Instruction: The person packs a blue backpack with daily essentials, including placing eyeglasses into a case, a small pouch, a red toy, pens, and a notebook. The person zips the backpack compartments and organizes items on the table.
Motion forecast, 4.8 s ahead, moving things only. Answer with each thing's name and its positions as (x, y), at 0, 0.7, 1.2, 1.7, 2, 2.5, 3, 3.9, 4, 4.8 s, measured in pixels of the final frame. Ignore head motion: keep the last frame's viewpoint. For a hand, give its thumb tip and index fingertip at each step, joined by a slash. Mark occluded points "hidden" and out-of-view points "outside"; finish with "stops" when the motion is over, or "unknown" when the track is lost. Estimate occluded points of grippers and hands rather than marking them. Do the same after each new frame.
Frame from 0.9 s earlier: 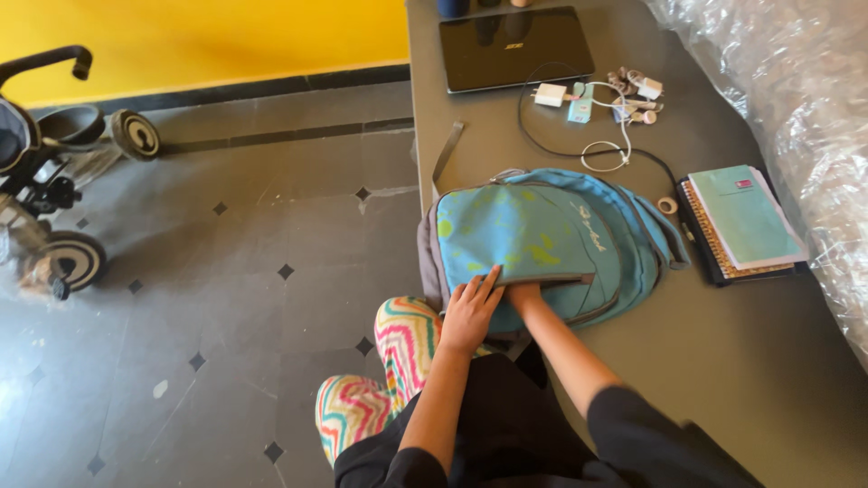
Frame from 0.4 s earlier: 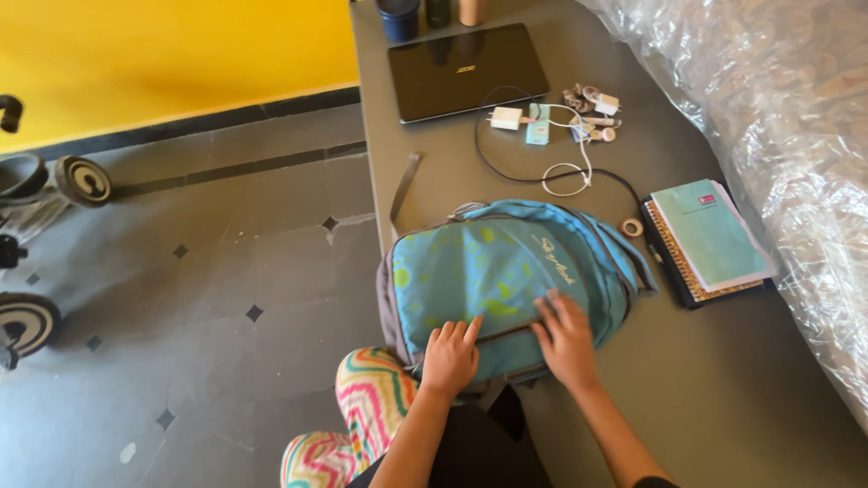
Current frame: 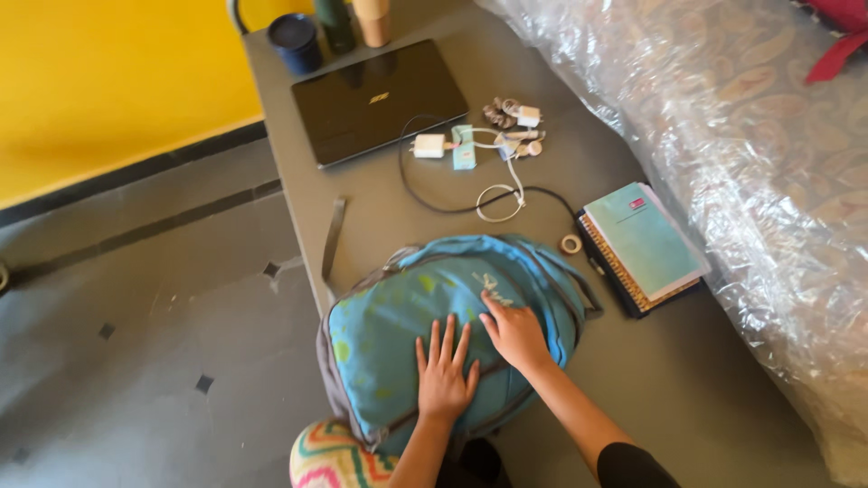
blue backpack: (448, 336) (451, 337) (451, 337) (451, 337) (451, 337) (474, 323) (474, 341) (461, 308) (462, 305) (462, 326)
small white tube: (522, 134) (523, 137) (554, 152) (586, 300) (566, 347) (590, 383) (612, 401) hidden hidden hidden
left hand: (479, 361)/(466, 321) (485, 383)/(475, 340) (487, 377)/(474, 334) (477, 370)/(466, 334) (458, 385)/(448, 362) (437, 380)/(439, 371) (432, 363)/(424, 367) (418, 357)/(413, 356) (418, 357)/(412, 354) (475, 373)/(459, 331)
right hand: (482, 314)/(485, 293) (540, 145)/(540, 129) (563, 161)/(570, 155) (615, 274)/(592, 270) (571, 295)/(556, 290) (593, 326)/(575, 316) (610, 347)/(595, 334) (397, 293)/(399, 285) (397, 300)/(398, 291) (519, 391)/(519, 359)

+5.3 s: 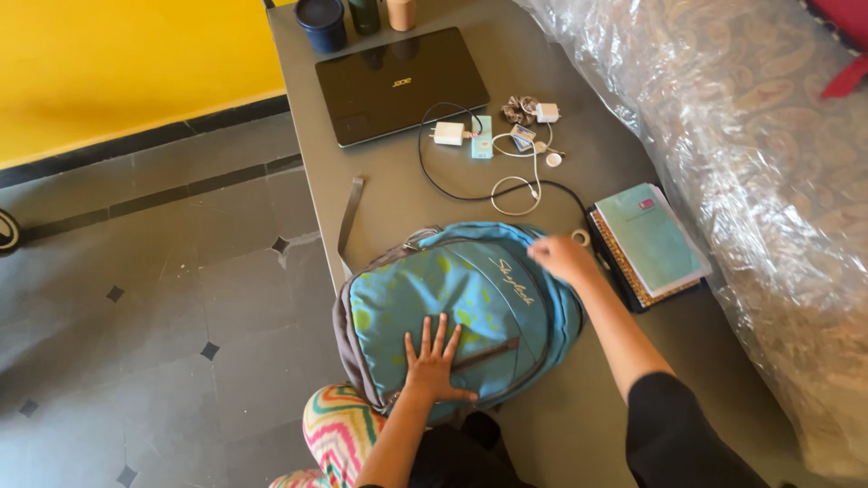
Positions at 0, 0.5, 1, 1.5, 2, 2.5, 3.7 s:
blue backpack: (458, 319) (458, 319) (458, 319) (458, 319) (458, 319) (466, 300) (461, 273)
small blue and white eraser: (522, 138) (522, 138) (522, 138) (528, 123) (551, 184) (573, 347) (553, 404)
left hand: (474, 405)/(456, 326) (471, 405)/(460, 325) (466, 395)/(461, 336) (448, 360)/(465, 327) (468, 388)/(456, 312) (437, 347)/(441, 325) (423, 313)/(415, 307)
right hand: (531, 254)/(532, 251) (505, 220)/(514, 196) (544, 144)/(544, 142) (529, 141)/(537, 121) (563, 190)/(552, 185) (571, 340)/(576, 319) (555, 387)/(568, 359)

